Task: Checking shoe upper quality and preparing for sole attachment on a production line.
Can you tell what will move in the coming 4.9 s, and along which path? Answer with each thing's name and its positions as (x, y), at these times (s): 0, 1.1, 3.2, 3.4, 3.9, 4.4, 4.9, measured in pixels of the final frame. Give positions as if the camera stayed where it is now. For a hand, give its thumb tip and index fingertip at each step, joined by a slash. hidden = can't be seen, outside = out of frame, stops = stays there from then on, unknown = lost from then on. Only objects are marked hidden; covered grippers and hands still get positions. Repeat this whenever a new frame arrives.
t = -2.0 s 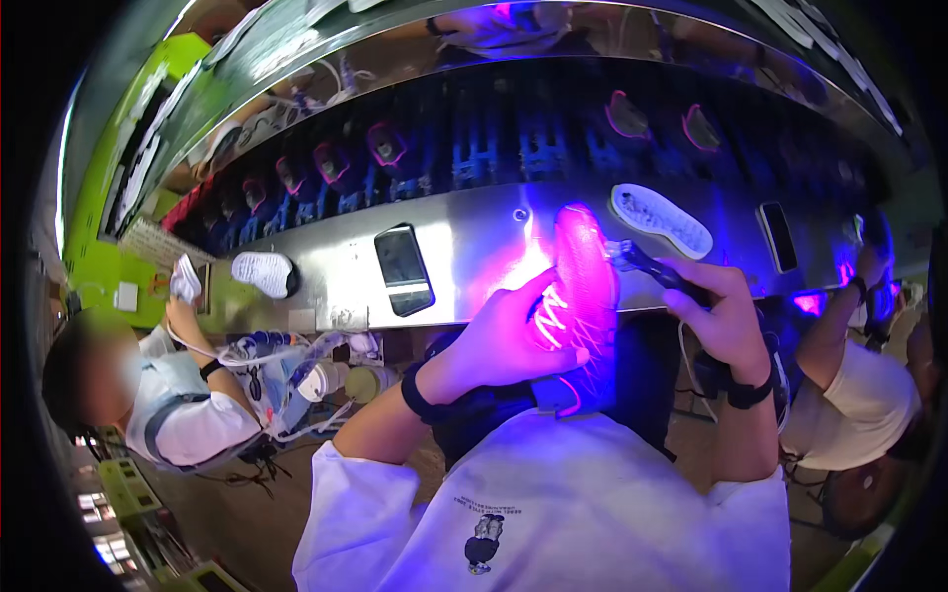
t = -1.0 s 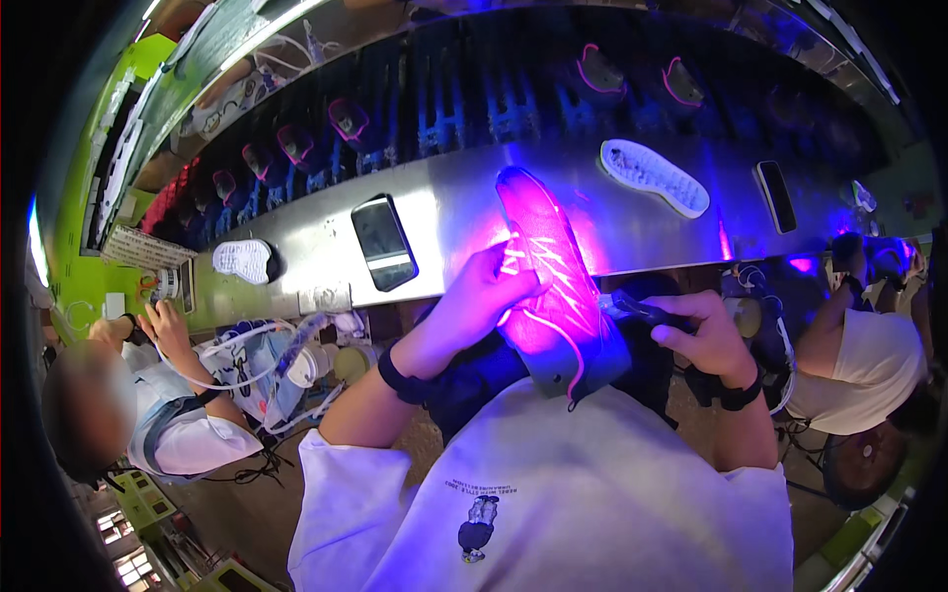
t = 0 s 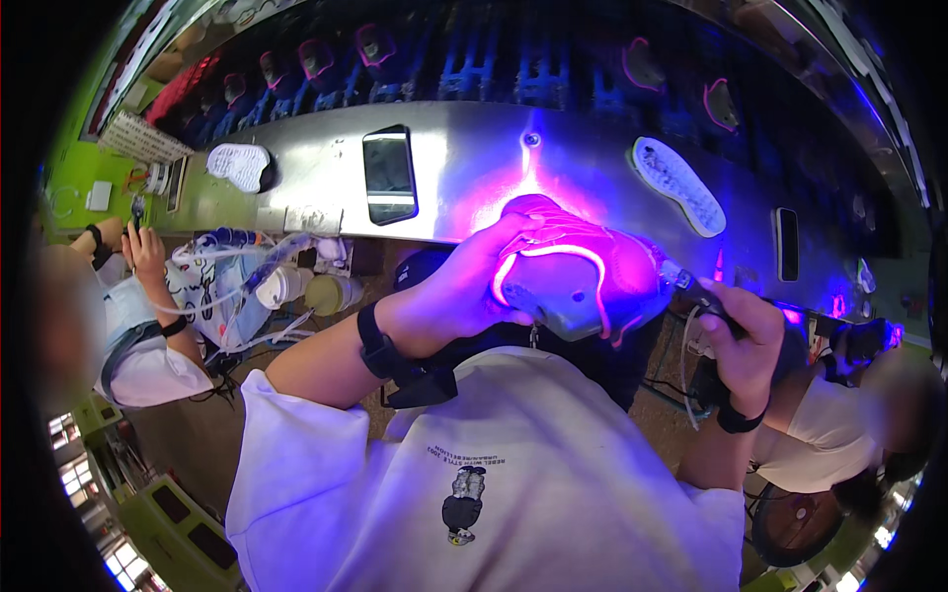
black-handled glue brush: (702, 296) (700, 251) (693, 261) (697, 259) (704, 264) (702, 261) (708, 269)
gray shoe upper with pink trim: (575, 272) (579, 250) (571, 155) (495, 52) (468, 43) stops
gray shoe upper with pink trim: (643, 64) (643, 64) (643, 64) (643, 64) (603, 70) (560, 62) (538, 48)
left hand: (525, 212)/(567, 231) (523, 237)/(587, 283) (577, 129)/(553, 101) (508, 26)/(483, 23) (604, 26)/(592, 8) (565, 39)/(552, 15) (661, 68)/(636, 39)
right hand: (697, 316)/(704, 280) (699, 270)/(699, 232) (686, 294)/(694, 264) (688, 292)/(698, 259) (694, 297)/(705, 270) (693, 290)/(704, 261) (697, 299)/(711, 274)

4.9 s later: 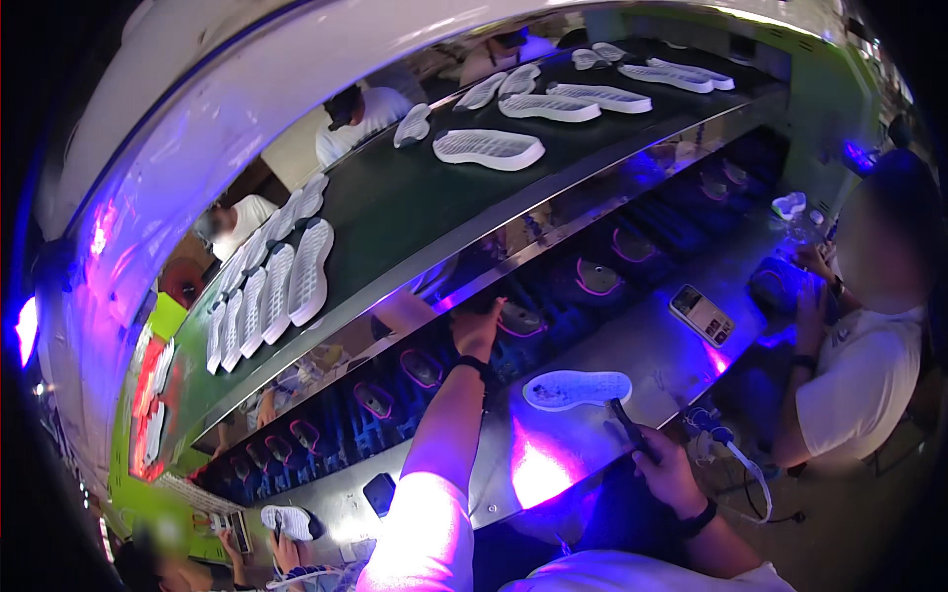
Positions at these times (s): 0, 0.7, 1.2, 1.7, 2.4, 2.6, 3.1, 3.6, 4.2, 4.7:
black-handled glue brush: (631, 429) (641, 420) (642, 422) (643, 422) (659, 425) (634, 423) (627, 427) (577, 459) (580, 478) (602, 501)
gray shoe upper with pink trim: (518, 317) (525, 322) (529, 326) (515, 327) (487, 408) (499, 467) (410, 491) (497, 526) (513, 525) (512, 526)
left hand: (505, 303)/(477, 295) (508, 304)/(481, 307) (517, 307)/(493, 306) (499, 311)/(470, 306) (477, 407)/(480, 386) (517, 455)/(502, 424) (483, 479)/(430, 437) (542, 547)/(514, 520) (542, 558)/(537, 532) (540, 556)/(537, 528)
right hand: (638, 458)/(638, 429) (641, 447)/(643, 422) (643, 449)/(644, 422) (645, 448)/(646, 420) (657, 450)/(659, 421) (635, 447)/(634, 418) (633, 450)/(633, 423) (586, 468)/(574, 449) (584, 491)/(581, 475) (606, 513)/(599, 497)

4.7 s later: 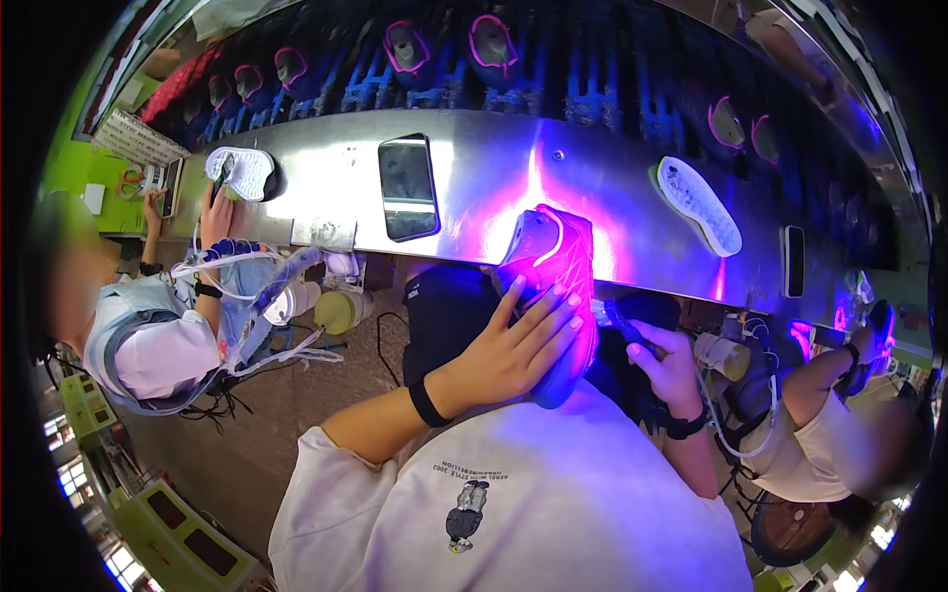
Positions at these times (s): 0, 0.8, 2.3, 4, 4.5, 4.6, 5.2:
black-handled glue brush: (630, 329) (654, 319) (727, 304) (708, 284) (696, 316) (695, 303) (713, 344)
gray shoe upper with pink trim: (555, 303) (573, 292) (636, 240) (631, 279) (625, 286) (626, 287) (635, 285)
left hand: (546, 358)/(572, 321) (596, 360)/(619, 296) (675, 281)/(670, 195) (655, 327)/(644, 239) (644, 308)/(626, 261) (644, 310)/(628, 259) (671, 303)/(653, 266)
right hand: (628, 347)/(626, 321) (660, 346)/(657, 321) (716, 328)/(731, 300) (704, 303)/(708, 273) (690, 337)/(690, 306) (691, 325)/(691, 295) (718, 363)/(714, 337)

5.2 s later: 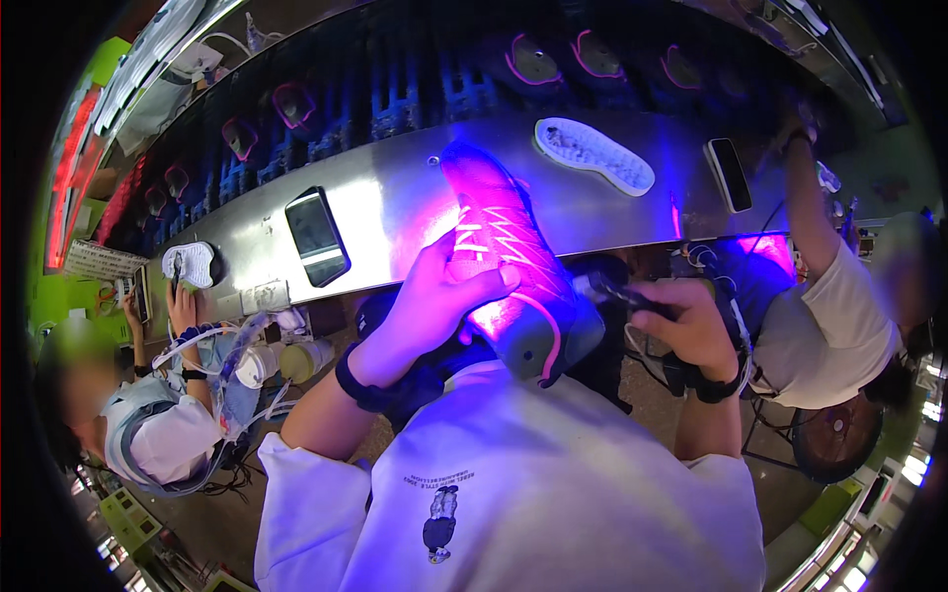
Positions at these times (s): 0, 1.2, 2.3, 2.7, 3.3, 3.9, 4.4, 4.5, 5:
black-handled glue brush: (625, 296) (574, 223) (634, 247) (604, 265) (648, 224) (652, 230) (637, 233) (633, 229) (636, 220)
gray shoe upper with pink trim: (512, 260) (399, 278) (486, 217) (454, 244) (412, 140) (304, 89) stops
gray shoe upper with pink trim: (532, 61) (532, 61) (532, 61) (532, 61) (532, 61) (446, 76) (444, 52) (422, 55) (374, 72)
left hand: (518, 274)/(510, 238) (405, 262)/(461, 277) (434, 242)/(449, 185) (434, 270)/(459, 259) (427, 148)/(411, 124) (436, 51)/(421, 29) (474, 48)/(430, 17) (447, 43)/(410, 14) (529, 40)/(510, 26)
right hand: (636, 315)/(625, 287) (584, 240)/(562, 200) (635, 277)/(636, 240) (622, 294)/(619, 247) (642, 261)/(643, 232) (647, 260)/(648, 238) (629, 266)/(629, 248) (625, 258)/(626, 240) (630, 247)/(630, 226)

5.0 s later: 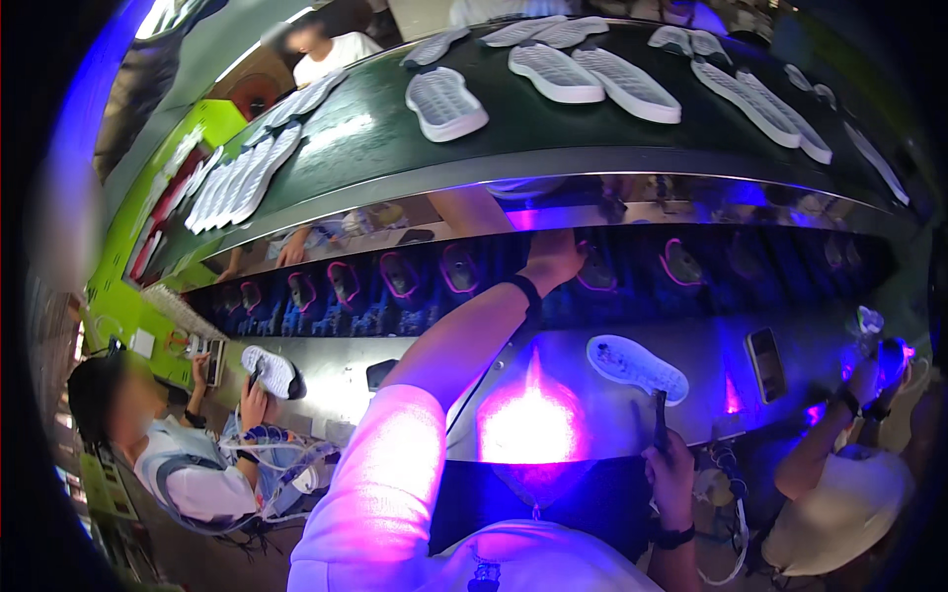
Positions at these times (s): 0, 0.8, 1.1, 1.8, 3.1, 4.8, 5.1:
black-handled glue brush: (661, 425) (645, 427) (616, 434) (570, 449) (605, 481) (624, 424) (632, 412)
gray shoe upper with pink trim: (595, 266) (480, 380) (479, 469) (504, 475) (529, 473) (541, 396) (549, 449)
left hand: (583, 245)/(568, 228) (493, 377)/(481, 344) (526, 503)/(494, 448) (508, 522)/(517, 495) (548, 510)/(556, 460) (523, 443)/(525, 363) (544, 504)/(550, 409)
right hand: (650, 450)/(655, 430) (638, 451)/(645, 423) (615, 456)/(616, 427) (573, 468)/(573, 444) (607, 503)/(605, 475) (620, 442)/(622, 411) (640, 439)/(638, 398)

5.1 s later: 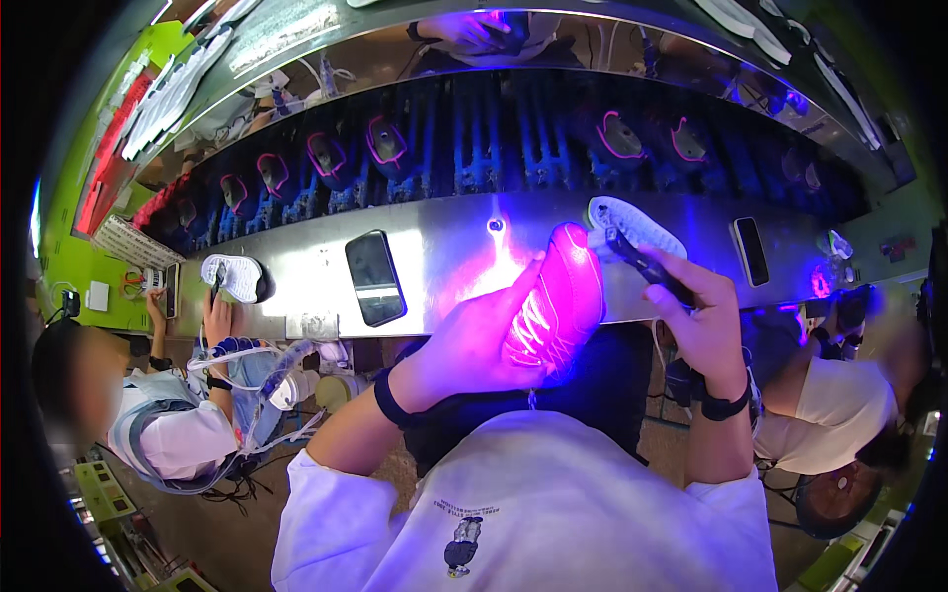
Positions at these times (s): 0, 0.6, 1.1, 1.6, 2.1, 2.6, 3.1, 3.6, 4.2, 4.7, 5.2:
black-handled glue brush: (643, 263) (671, 298) (656, 308) (654, 359) (677, 372) (700, 331) (662, 306) (647, 323) (692, 276) (681, 286) (659, 331)
gray shoe upper with pink trim: (558, 303) (593, 318) (599, 329) (570, 330) (572, 324) (596, 336) (567, 321) (568, 332) (610, 291) (610, 306) (591, 316)
left hand: (551, 374)/(553, 260) (588, 382)/(585, 269) (601, 353)/(584, 286) (568, 340)/(553, 289) (560, 308)/(545, 277) (552, 306)/(579, 305) (525, 313)/(588, 334) (526, 301)/(571, 303) (620, 336)/(593, 234) (616, 341)/(592, 251) (578, 331)/(577, 266)
right hand: (652, 295)/(649, 248) (675, 320)/(675, 285) (658, 332)/(659, 302) (659, 380)/(652, 354) (682, 392)/(680, 363) (702, 348)/(701, 315) (668, 323)/(659, 288) (642, 337)/(638, 304) (689, 300)/(694, 268) (685, 308)/(690, 278) (655, 346)/(654, 315)

